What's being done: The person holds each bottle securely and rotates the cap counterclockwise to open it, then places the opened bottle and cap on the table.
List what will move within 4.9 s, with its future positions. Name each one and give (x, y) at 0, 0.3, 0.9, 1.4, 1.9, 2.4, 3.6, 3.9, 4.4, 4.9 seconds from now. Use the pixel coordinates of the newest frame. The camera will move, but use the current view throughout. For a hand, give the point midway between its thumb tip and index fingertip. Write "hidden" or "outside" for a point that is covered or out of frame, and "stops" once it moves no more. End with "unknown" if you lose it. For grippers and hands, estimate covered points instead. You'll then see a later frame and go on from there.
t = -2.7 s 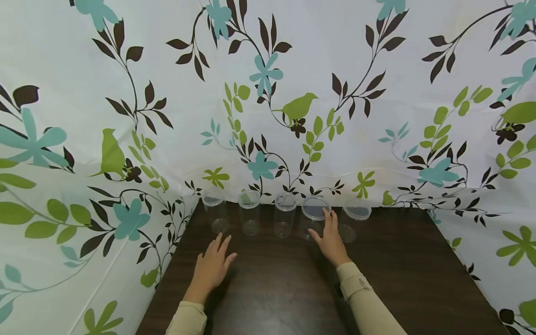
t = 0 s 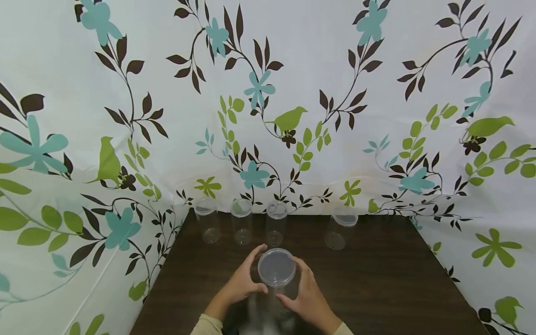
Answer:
clear plastic jar: (277, 285) (274, 290) (273, 291) (274, 292) (276, 286) (273, 294) (276, 287) (273, 295) (276, 289) (279, 285)
round translucent jar lid: (276, 266) (272, 271) (265, 265) (268, 268) (270, 265) (266, 270) (271, 263) (269, 270) (271, 265) (274, 262)
right hand: (284, 282) (280, 285) (276, 291) (274, 291) (275, 288) (273, 293) (276, 286) (275, 292) (276, 288) (279, 286)

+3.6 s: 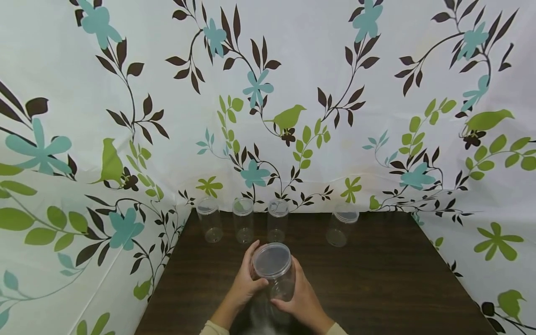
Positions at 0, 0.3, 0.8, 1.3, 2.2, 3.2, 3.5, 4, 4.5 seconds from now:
clear plastic jar: (278, 284) (275, 292) (278, 285) (281, 282) (280, 285) (276, 296) (276, 290) (280, 282) (274, 294)
left hand: (260, 261) (259, 265) (267, 265) (267, 263) (269, 267) (259, 265) (264, 264) (266, 262) (251, 259)

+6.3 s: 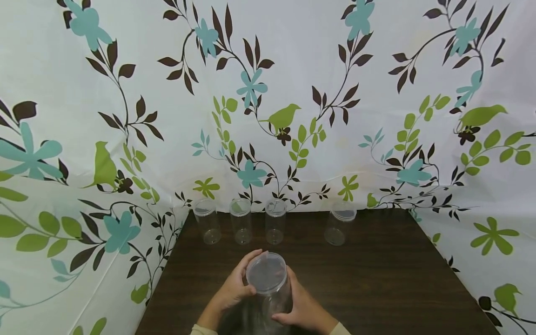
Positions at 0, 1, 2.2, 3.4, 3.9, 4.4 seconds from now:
clear plastic jar: (273, 298) (279, 283) (278, 283) (275, 286) (278, 283) (273, 293)
round translucent jar lid: (266, 272) (274, 260) (270, 261) stops
left hand: (255, 271) (260, 266) (258, 262) (259, 268) (259, 265) (246, 264)

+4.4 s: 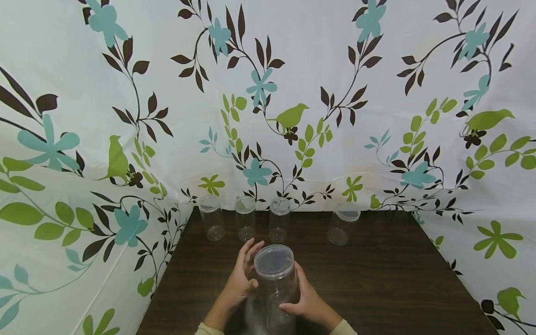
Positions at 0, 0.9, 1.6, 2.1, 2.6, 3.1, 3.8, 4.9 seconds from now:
clear plastic jar: (278, 289) (282, 282) (274, 295) (279, 284) (282, 282) (276, 297) (281, 284) (277, 301)
round translucent jar lid: (274, 260) (273, 261) (268, 266) (270, 261) (273, 260) (268, 269) (273, 262) (270, 273)
left hand: (252, 260) (270, 262) (255, 262) (266, 264) (266, 265) (258, 267) (268, 268) (263, 269)

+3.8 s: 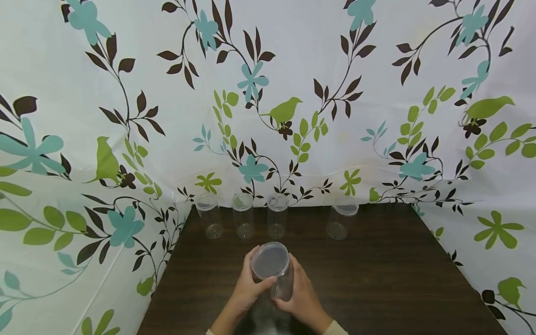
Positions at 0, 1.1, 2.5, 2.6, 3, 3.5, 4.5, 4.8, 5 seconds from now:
clear plastic jar: (279, 281) (275, 298) (272, 300) (272, 302) (274, 288) (277, 280) (278, 287) (283, 273) (285, 272)
round translucent jar lid: (270, 260) (266, 270) (266, 271) (263, 274) (265, 264) (266, 260) (270, 261) (272, 253) (274, 253)
left hand: (265, 266) (259, 267) (251, 264) (253, 268) (260, 264) (261, 262) (264, 260) (267, 256) (269, 254)
right hand: (278, 282) (277, 291) (276, 293) (275, 295) (275, 287) (276, 283) (280, 282) (281, 274) (284, 273)

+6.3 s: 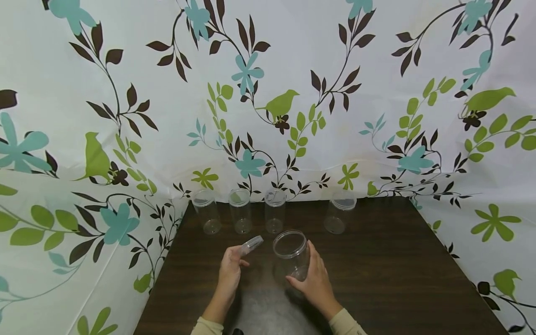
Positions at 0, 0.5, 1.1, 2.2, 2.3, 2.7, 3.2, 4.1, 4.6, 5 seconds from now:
clear plastic jar: (292, 258) (299, 247) (307, 229) (306, 218) stops
round translucent jar lid: (248, 247) (244, 249) (237, 249) (220, 247) (219, 249) (206, 250) (201, 249) (200, 245) stops
left hand: (238, 251) (230, 254) (223, 254) (210, 257) (208, 257) (194, 257) (190, 255) stops
right hand: (296, 264) (303, 254) (311, 231) (309, 220) (309, 220) (309, 221) (309, 221) (311, 221) (328, 234) (344, 216)

